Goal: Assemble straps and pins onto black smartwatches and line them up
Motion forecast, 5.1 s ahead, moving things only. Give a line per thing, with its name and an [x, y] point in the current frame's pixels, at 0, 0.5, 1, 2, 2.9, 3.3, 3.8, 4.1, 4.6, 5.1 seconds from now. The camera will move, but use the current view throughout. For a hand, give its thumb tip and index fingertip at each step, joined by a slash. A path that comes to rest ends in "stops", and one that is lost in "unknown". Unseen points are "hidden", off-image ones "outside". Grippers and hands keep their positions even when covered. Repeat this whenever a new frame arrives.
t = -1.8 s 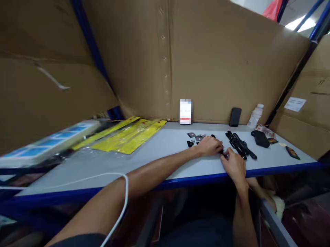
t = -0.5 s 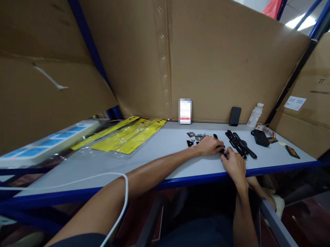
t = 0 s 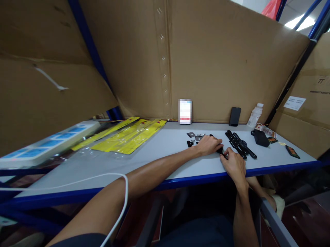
black smartwatch with strap: [221, 150] [221, 150] [220, 148] [221, 148] [222, 150] [225, 151] [224, 150] [224, 149] [239, 134] [257, 148]
left hand: [222, 146]/[218, 147] [222, 148]/[220, 148] [220, 144]/[218, 143] [217, 143]/[218, 143] [221, 147]/[223, 148] [225, 152]/[225, 150] [225, 152]/[225, 150] [222, 151]/[225, 148] [221, 152]/[220, 152] [221, 152]/[219, 152]
right hand: [222, 155]/[224, 155] [223, 155]/[224, 156] [223, 155]/[225, 155] [223, 155]/[224, 155] [226, 155]/[227, 157] [227, 154]/[228, 154] [226, 153]/[228, 154] [226, 154]/[229, 156] [242, 145]/[242, 147] [260, 154]/[262, 156]

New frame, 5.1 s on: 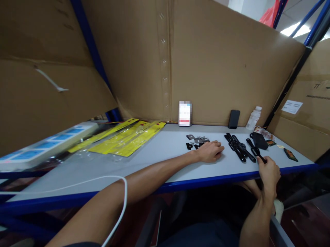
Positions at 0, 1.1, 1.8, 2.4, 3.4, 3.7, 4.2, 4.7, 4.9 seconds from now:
black smartwatch with strap: [256, 150] [246, 147] stops
black smartwatch with strap: [234, 147] [226, 148] [223, 148] stops
black smartwatch with strap: [242, 148] [234, 141] [230, 141] [233, 144] stops
left hand: [220, 154]/[218, 155] [221, 154]/[220, 153] [215, 147]/[213, 142] [207, 141]/[208, 140] [205, 140]/[209, 139] [202, 135]/[205, 134] [207, 141]/[207, 139] [208, 140]/[212, 135] [211, 141]/[216, 138]
right hand: [259, 157]/[261, 159] [232, 150]/[230, 145] [230, 148]/[230, 142] [228, 155]/[226, 151] stops

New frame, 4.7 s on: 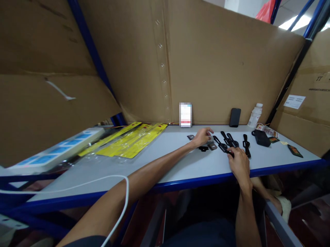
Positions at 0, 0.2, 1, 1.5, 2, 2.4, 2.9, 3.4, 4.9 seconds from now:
left hand: [210, 139]/[213, 134] [212, 141]/[217, 137] [222, 146]/[228, 148] [221, 153]/[226, 146] [219, 139]/[224, 132] [204, 144]/[206, 143] [208, 145]/[210, 145] [223, 140]/[227, 139] [205, 136]/[207, 137]

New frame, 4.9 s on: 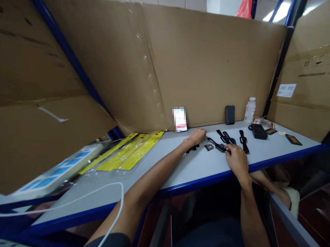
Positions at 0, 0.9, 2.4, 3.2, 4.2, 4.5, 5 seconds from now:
left hand: [203, 137]/[205, 137] [223, 144]/[222, 146] stops

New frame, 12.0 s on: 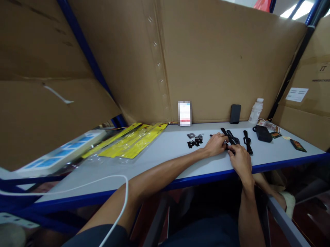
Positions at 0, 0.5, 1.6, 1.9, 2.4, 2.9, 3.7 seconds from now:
left hand: [223, 144]/[228, 143] [223, 144]/[227, 146] [217, 140]/[224, 141] [218, 139]/[224, 140] [217, 139]/[224, 140] [217, 139]/[224, 140] [225, 144]/[227, 144]

